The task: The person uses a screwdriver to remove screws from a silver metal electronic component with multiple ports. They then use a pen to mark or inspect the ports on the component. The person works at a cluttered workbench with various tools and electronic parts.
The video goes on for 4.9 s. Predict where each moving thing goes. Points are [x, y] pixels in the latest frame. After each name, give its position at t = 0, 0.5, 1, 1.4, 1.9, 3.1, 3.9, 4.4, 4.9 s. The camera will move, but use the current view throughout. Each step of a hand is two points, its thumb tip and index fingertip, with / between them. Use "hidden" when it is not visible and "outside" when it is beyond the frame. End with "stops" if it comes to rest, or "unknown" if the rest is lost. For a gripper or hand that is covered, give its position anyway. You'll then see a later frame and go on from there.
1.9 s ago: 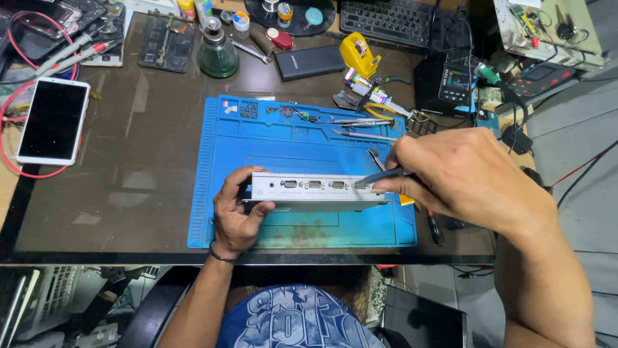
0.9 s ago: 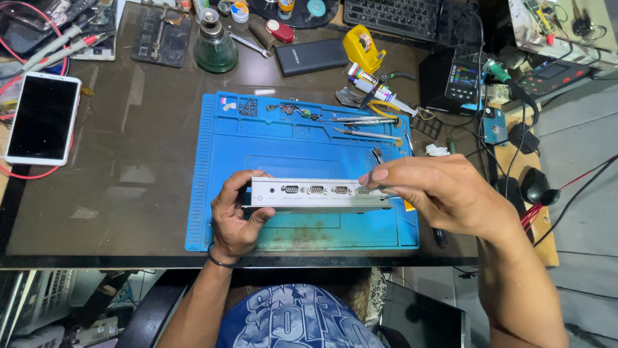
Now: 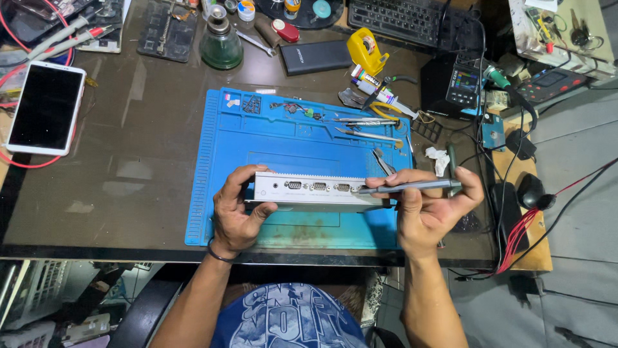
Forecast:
gray pen-style screwdriver: [408, 187] [410, 185] [407, 186] [399, 188] [386, 179] [390, 177] [389, 173] [382, 172] [384, 176]
right hand: [409, 188]/[451, 173] [421, 187]/[461, 172] [416, 187]/[458, 174] [390, 193]/[434, 175] [376, 186]/[405, 148] [382, 184]/[416, 142] [380, 178]/[416, 146] [371, 177]/[399, 132] [372, 181]/[404, 146]

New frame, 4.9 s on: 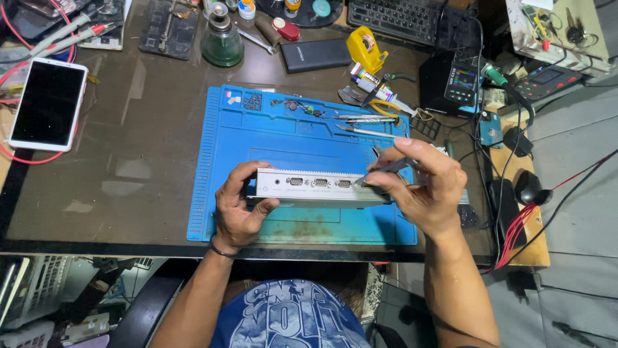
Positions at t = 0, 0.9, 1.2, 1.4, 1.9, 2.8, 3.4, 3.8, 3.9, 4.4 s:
gray pen-style screwdriver: [384, 170] [379, 170] [384, 170] [384, 170] [384, 165] [380, 163] [370, 169] [365, 168] stops
right hand: [373, 176]/[403, 140] [373, 174]/[390, 136] [370, 175]/[403, 135] [366, 176]/[403, 139] [379, 174]/[409, 143] [377, 171]/[422, 129] [361, 177]/[390, 143] [361, 179]/[382, 138] [366, 176]/[384, 135] [360, 177]/[382, 138]

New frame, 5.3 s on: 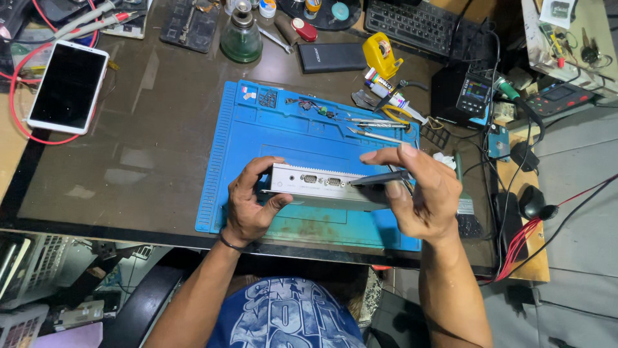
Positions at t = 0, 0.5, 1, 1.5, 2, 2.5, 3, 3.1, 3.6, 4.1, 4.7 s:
gray pen-style screwdriver: [380, 178] [377, 171] [378, 175] [369, 176] [422, 170] [398, 170] [396, 171] [395, 176] [393, 178] [371, 176] [372, 172]
right hand: [383, 182]/[399, 139] [370, 174]/[389, 135] [374, 180]/[393, 147] [369, 180]/[379, 160] [424, 174]/[478, 142] [405, 172]/[446, 139] [400, 177]/[441, 146] [398, 180]/[439, 150] [396, 184]/[439, 158] [363, 181]/[390, 150] [366, 178]/[386, 139]

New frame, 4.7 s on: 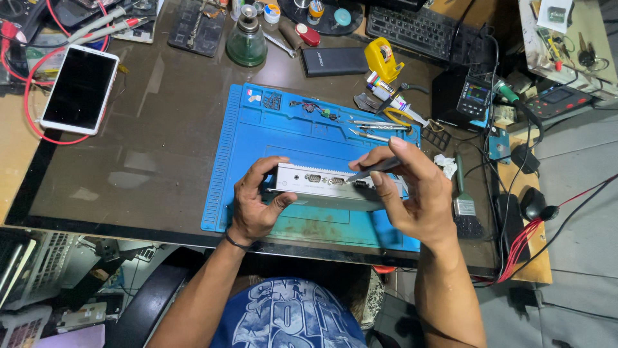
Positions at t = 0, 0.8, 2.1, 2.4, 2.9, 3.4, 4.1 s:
gray pen-style screwdriver: [375, 169] [376, 168] [373, 169] [374, 167] [373, 167] [367, 172] [389, 161]
right hand: [369, 175]/[389, 137] [366, 175]/[389, 128] [369, 174]/[381, 135] [370, 169]/[382, 129] [373, 168]/[379, 132] [364, 174]/[373, 151] [380, 166]/[426, 131]

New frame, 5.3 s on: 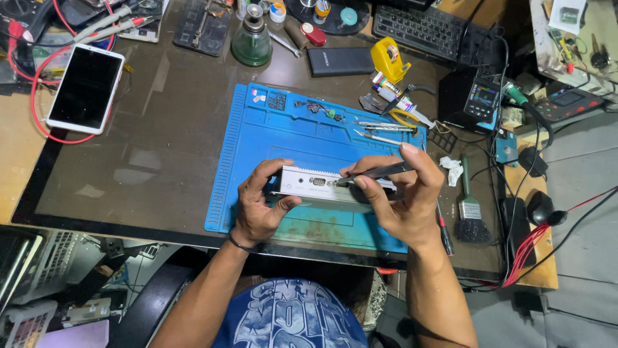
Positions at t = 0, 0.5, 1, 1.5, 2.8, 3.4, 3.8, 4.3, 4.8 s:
gray pen-style screwdriver: [377, 173] [370, 168] [370, 168] [368, 169] [367, 168] [363, 172] stops
right hand: [357, 182]/[403, 142] [360, 178]/[393, 129] [362, 177]/[395, 131] [359, 176]/[388, 133] [352, 176]/[385, 131] [355, 181]/[380, 138] [354, 183]/[377, 150] [362, 176]/[369, 138] [371, 182]/[373, 141]

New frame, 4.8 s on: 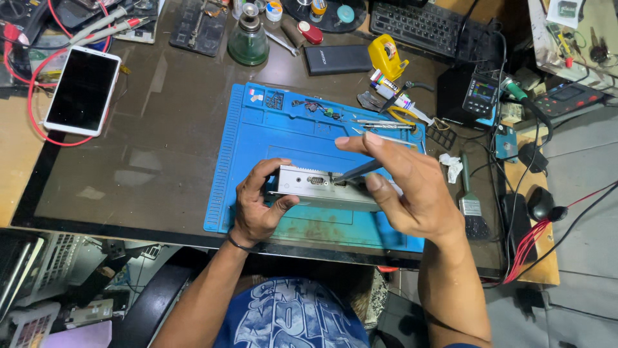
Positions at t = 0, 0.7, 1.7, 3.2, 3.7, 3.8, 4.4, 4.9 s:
gray pen-style screwdriver: [358, 171] [356, 171] [353, 169] [370, 171] [377, 166] [377, 165] [375, 169] [361, 173]
right hand: [368, 180]/[369, 139] [350, 177]/[355, 137] [350, 177]/[351, 137] [363, 178]/[391, 142] [379, 168]/[414, 133] [377, 167]/[412, 132] [371, 173]/[407, 142] [355, 178]/[383, 148]

